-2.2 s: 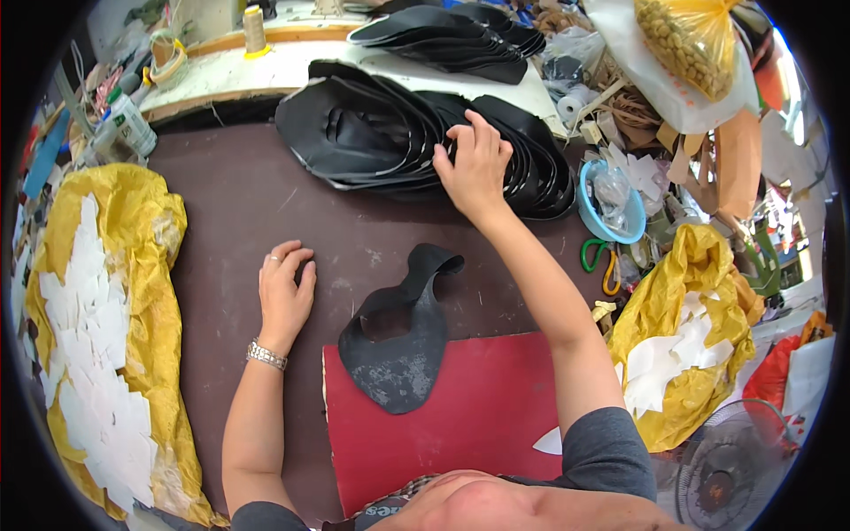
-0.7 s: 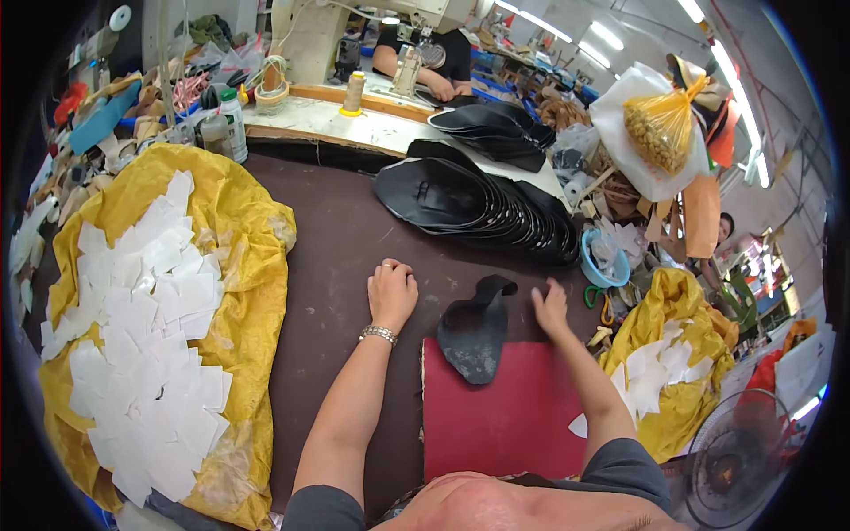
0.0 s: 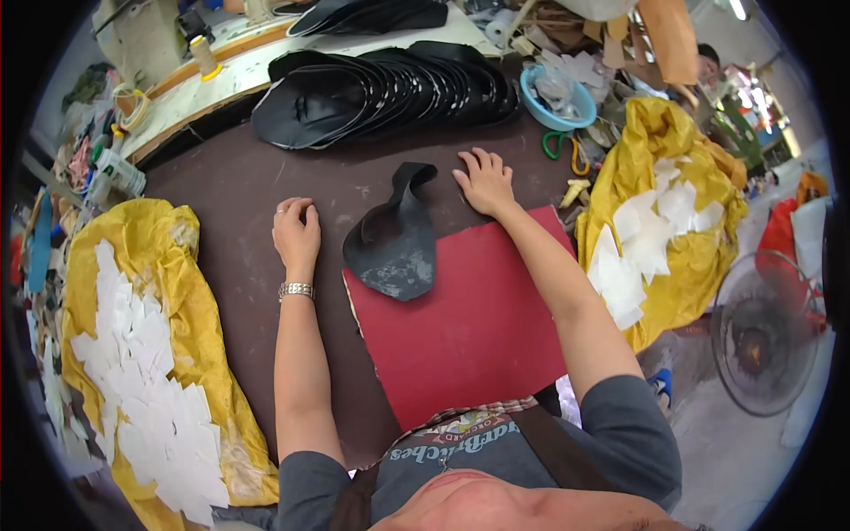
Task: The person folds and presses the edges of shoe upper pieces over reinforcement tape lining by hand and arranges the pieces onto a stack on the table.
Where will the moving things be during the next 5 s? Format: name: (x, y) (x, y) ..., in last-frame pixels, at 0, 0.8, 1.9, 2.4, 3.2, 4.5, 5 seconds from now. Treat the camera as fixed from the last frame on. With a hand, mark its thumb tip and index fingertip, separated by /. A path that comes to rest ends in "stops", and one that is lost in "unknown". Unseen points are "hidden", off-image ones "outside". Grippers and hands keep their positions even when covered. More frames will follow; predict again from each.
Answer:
black shoe upper with white lining: hidden hidden hidden hidden outside (517, 208) (482, 246)
left hand: (310, 207)/(309, 203) (290, 153)/(281, 141) (331, 97)/(314, 110) (282, 190)/(274, 186) (279, 189)/(276, 189) (467, 265)/(471, 241) (439, 260)/(445, 247)
right hand: (456, 175)/(464, 154) (438, 124)/(442, 104) (335, 79)/(353, 62) outside outside (533, 290)/(537, 290) (511, 349)/(519, 324)

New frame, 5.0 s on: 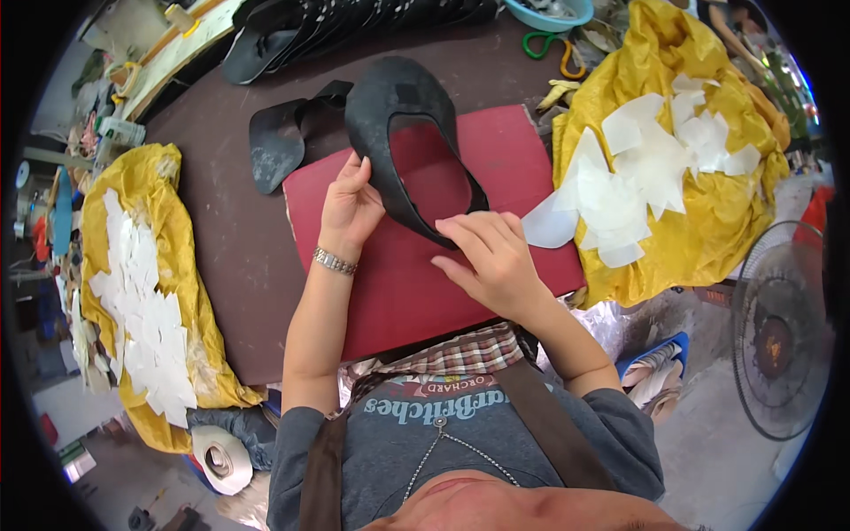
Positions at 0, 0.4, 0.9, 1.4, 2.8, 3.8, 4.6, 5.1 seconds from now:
black shoe upper with white lining: (409, 139) (398, 144) (488, 170) (457, 203) (449, 211) (444, 207) (447, 204) (437, 222)
left hand: (366, 157)/(376, 144) (332, 166)/(346, 149) (423, 241)/(443, 227) (407, 266)/(411, 252) (392, 260)/(391, 256) (390, 258)/(381, 260) (398, 255)/(383, 267) (383, 264)/(368, 271)
right hand: (445, 262)/(447, 230) (457, 284)/(457, 266) (494, 267)/(497, 255) (489, 307)/(492, 295) (456, 310)/(463, 304) (421, 275)/(429, 251) (410, 248)/(423, 241) (504, 161)/(505, 159)

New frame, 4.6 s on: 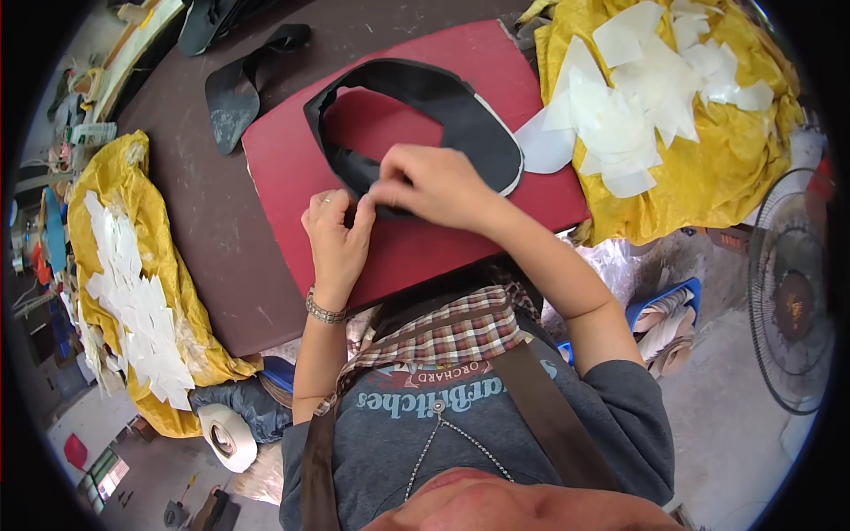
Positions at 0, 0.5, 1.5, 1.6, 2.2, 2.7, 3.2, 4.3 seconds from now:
black shoe upper with white lining: (418, 135) (411, 157) (407, 135) (405, 134) (408, 127) (421, 138) (396, 129) (373, 140)
left hand: (370, 199)/(354, 214) (355, 211)/(340, 221) (377, 209)/(353, 199) (422, 232)/(417, 196) (439, 219)/(429, 187) (381, 159)/(384, 149) (320, 143)/(317, 125) (352, 240)/(350, 210)
right hand: (379, 189)/(394, 180) (478, 80)/(479, 76) (398, 171)/(404, 164) (396, 174)/(403, 167) (436, 108)/(436, 101) (374, 240)/(374, 210) (370, 249)/(355, 191) (370, 178)/(376, 151)

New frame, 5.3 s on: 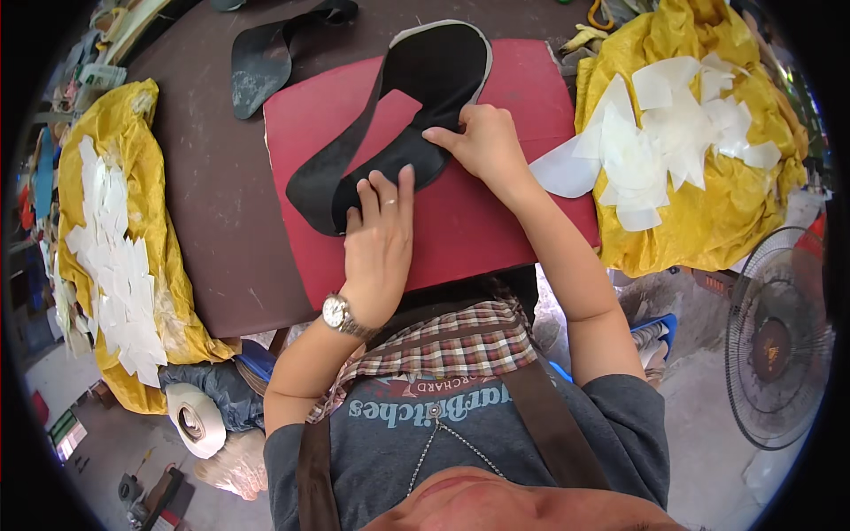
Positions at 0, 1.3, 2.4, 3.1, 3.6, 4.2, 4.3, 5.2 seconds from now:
black shoe upper with white lining: (396, 129) (386, 123) (441, 178) (426, 170) (424, 168) (439, 179) (441, 178) (438, 155)
left hand: (392, 212)/(398, 170) (425, 190)/(426, 156) (362, 164)/(375, 155) (335, 165)/(348, 155) (334, 160)/(351, 152) (372, 215)/(368, 177) (383, 231)/(376, 183) (392, 227)/(412, 199)
right hand: (427, 133)/(466, 138) (415, 95)/(447, 81) (508, 110)/(491, 105) (526, 151)/(479, 110) (520, 165)/(478, 102) (513, 167)/(489, 104) (515, 166)/(491, 100) (552, 126)/(551, 106)

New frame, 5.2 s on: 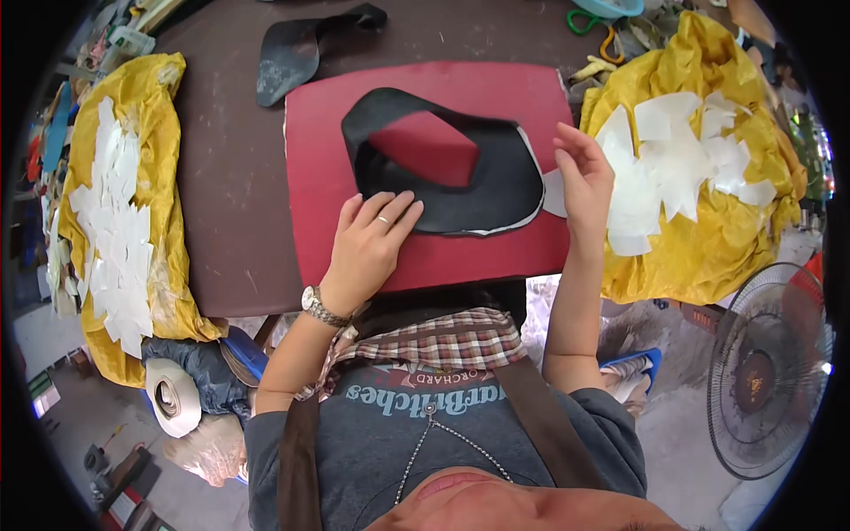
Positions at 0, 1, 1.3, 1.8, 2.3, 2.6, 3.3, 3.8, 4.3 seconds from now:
black shoe upper with white lining: (445, 166) (446, 162) (445, 160) (451, 146) (466, 149) (446, 140) (443, 145) (426, 158) (408, 135)
left hand: (393, 229)/(415, 205) (399, 231)/(387, 233) (402, 228)/(383, 225) (402, 207)/(389, 179) (440, 176)/(440, 166) (430, 130)/(426, 125) (380, 170)/(375, 141) (344, 223)/(357, 197) (351, 230)/(364, 204)
right hand: (554, 151)/(555, 132) (423, 232)/(427, 216) (447, 182)/(456, 177) (503, 114)/(515, 111) (425, 237)/(434, 219) (400, 254)/(412, 195) (407, 247)/(419, 198) (383, 210)/(413, 196) (389, 193)/(413, 170)

